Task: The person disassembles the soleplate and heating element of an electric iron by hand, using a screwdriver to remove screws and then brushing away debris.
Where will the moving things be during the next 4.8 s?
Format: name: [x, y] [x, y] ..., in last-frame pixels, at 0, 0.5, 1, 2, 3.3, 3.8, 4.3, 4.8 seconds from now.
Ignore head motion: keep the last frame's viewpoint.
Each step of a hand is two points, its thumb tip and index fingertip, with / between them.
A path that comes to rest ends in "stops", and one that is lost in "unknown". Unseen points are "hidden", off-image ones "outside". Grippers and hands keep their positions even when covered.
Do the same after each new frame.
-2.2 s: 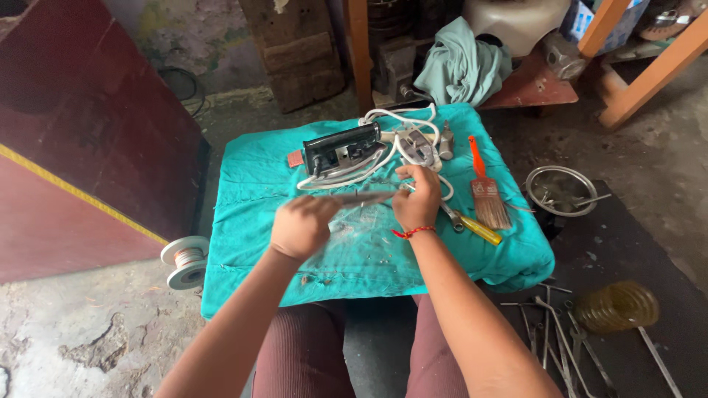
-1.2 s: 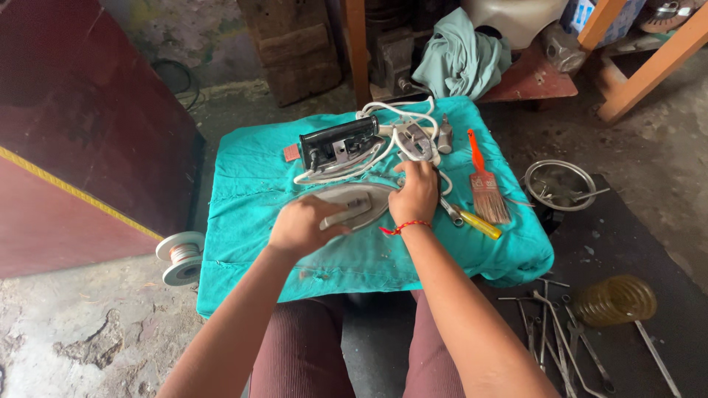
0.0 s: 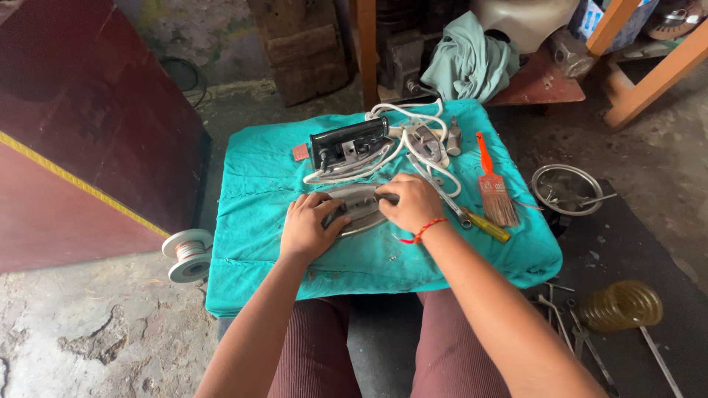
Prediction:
left hand: [347, 220]/[341, 203] [348, 225]/[332, 196] [350, 224]/[333, 197] [349, 222]/[331, 197] [334, 244]/[330, 195] stops
right hand: [383, 201]/[379, 194] [384, 203]/[383, 195] [388, 202]/[389, 195] [379, 221]/[376, 205] [390, 207]/[386, 207] [366, 216]/[363, 219] [354, 223]/[351, 225] [336, 228]/[334, 231]

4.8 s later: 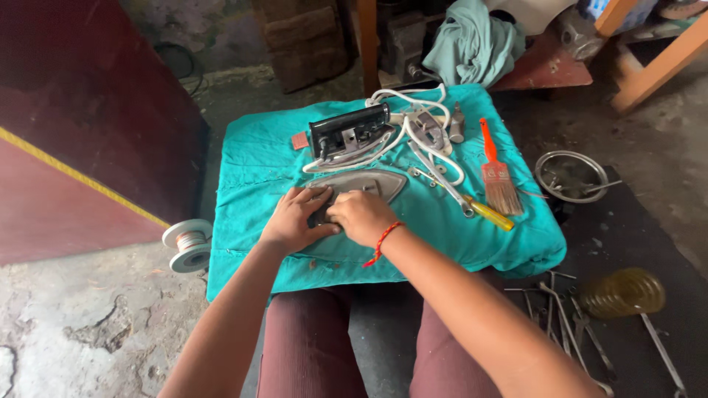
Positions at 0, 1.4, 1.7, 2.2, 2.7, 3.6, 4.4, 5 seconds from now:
brown sandpaper scrap: hidden hidden hidden hidden [320, 214] [345, 192] [321, 195] [328, 203]
left hand: [336, 232]/[329, 188] [334, 234]/[327, 190] [335, 232]/[326, 191] [336, 231]/[328, 189] [334, 228]/[330, 189] [343, 189]/[335, 184] [345, 231]/[319, 191] [363, 247]/[319, 199]
right hand: [337, 216]/[335, 219] [348, 211]/[348, 213] [375, 197]/[373, 199] [365, 203]/[362, 207] [333, 214]/[333, 215] [356, 180]/[355, 177] [373, 186]/[372, 176] [371, 188]/[367, 176]

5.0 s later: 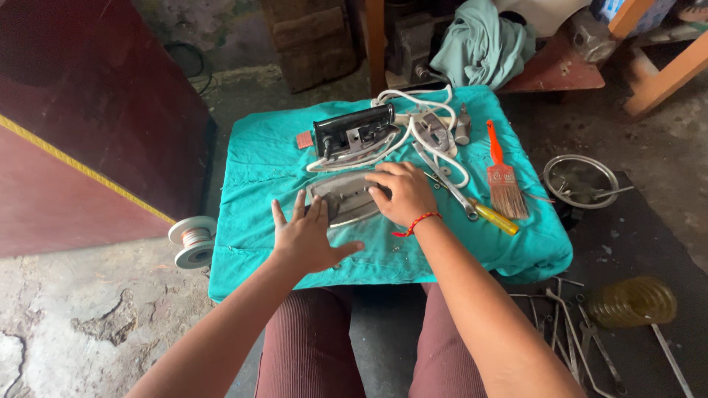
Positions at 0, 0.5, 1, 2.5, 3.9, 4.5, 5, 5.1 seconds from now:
metal iron soleplate: [351, 198] [351, 198] [347, 198] [392, 189] [406, 177] [381, 184] stops
brown sandpaper scrap: [329, 205] [329, 204] [309, 197] hidden [297, 207] stops
left hand: [362, 250]/[320, 200] [360, 248]/[320, 196] [306, 198]/[299, 187] [319, 185]/[304, 163] [378, 201]/[377, 177] [378, 200]/[375, 178] [379, 200]/[372, 179] [377, 200]/[369, 179]
right hand: [372, 190]/[369, 179] [368, 199]/[369, 177] [366, 196]/[368, 185] [403, 185]/[408, 184] [411, 177]/[408, 173] [432, 150]/[453, 143] [440, 132]/[444, 128] [457, 123]/[458, 121]

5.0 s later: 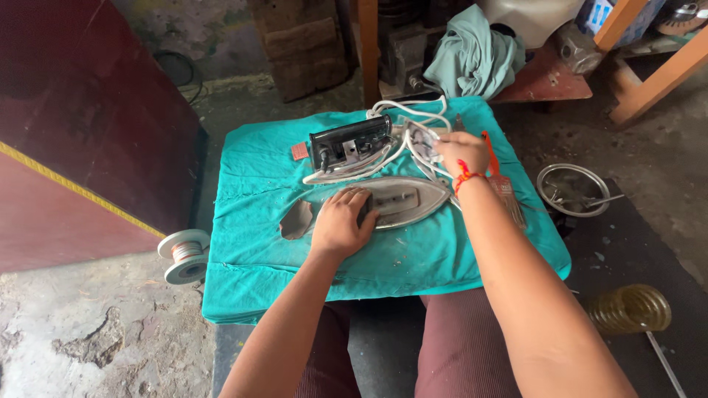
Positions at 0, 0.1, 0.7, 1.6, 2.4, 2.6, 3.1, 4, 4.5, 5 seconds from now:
large pale mica sheet: [424, 143] [428, 138] [423, 141] [356, 187] [351, 187] [357, 188] [355, 188] [356, 190] [356, 185] [168, 205]
small slotted heating element: [426, 143] [432, 139] [428, 144] [365, 185] [366, 187] [432, 171] [438, 172] [395, 222] [389, 231] [397, 199]
left hand: [375, 213]/[367, 191] [374, 213]/[365, 191] [375, 215]/[362, 192] [342, 195]/[345, 191] [336, 193]/[344, 199] [332, 191]/[342, 194] [330, 190]/[339, 195] [336, 193]/[343, 194] [330, 188]/[338, 190] [323, 186]/[327, 175]
right hand: [435, 142]/[439, 138] [451, 133]/[453, 131] [465, 146]/[460, 139] [380, 195]/[378, 179] [394, 187]/[391, 178] [432, 170]/[436, 163] [440, 170]/[436, 158] [405, 184]/[405, 180] [395, 230]/[387, 226] [397, 199]/[397, 192]

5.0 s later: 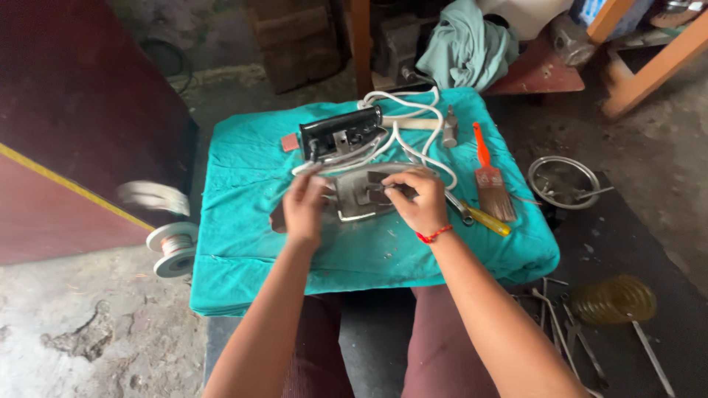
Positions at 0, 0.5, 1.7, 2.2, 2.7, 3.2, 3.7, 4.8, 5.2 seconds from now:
metal iron soleplate: [374, 191] [374, 191] [374, 191] [374, 191] [374, 191] [364, 196] [365, 196] [445, 131] [461, 139]
small slotted heating element: [384, 190] [366, 192] [354, 184] [349, 187] [338, 189] [317, 183] [319, 182] [335, 190] [334, 193]
left hand: [312, 180]/[316, 169] [377, 218]/[359, 193] [354, 198]/[347, 189] [342, 194]/[343, 182] [336, 198]/[340, 190] [311, 197]/[294, 181] [313, 198]/[297, 182] [328, 202]/[316, 173] [333, 204]/[314, 167]
right hand: [386, 191]/[386, 184] [378, 192]/[379, 184] [365, 181]/[365, 177] [358, 187]/[366, 177] [354, 193]/[353, 187] [369, 191]/[366, 178] [380, 185]/[385, 182] [447, 145]/[448, 135] [477, 179]/[479, 169]

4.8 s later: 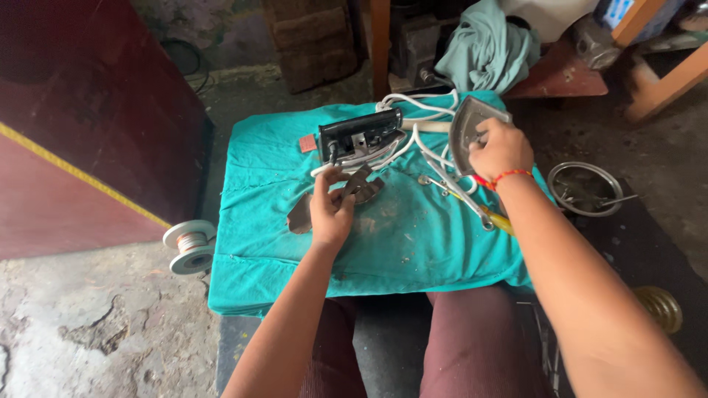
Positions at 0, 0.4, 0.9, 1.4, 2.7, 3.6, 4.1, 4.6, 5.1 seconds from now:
metal iron soleplate: [476, 130] [492, 139] [505, 140] [489, 130] [443, 152] stops
small slotted heating element: [358, 187] [357, 190] [360, 193] [363, 190] [355, 190] [348, 197] [354, 187] [346, 180] [341, 184]
orange-handled paintbrush: [518, 186] [518, 186] [518, 186] [518, 186] [446, 127] [403, 162] [393, 181] [389, 196] [385, 197]
left hand: [351, 199]/[340, 169] [356, 201]/[339, 163] [357, 202]/[343, 167] [357, 198]/[345, 168] [357, 203]/[342, 166] [354, 197]/[337, 162] [349, 194]/[333, 165] [344, 182]/[333, 165] [336, 186]/[328, 169]
right hand: [477, 145]/[478, 134] [507, 182]/[509, 171] [501, 172]/[516, 135] [490, 161]/[491, 128] [419, 132]/[432, 128] [393, 154]/[405, 155] [379, 184]/[387, 183] [365, 207]/[376, 206] [363, 198]/[374, 201]

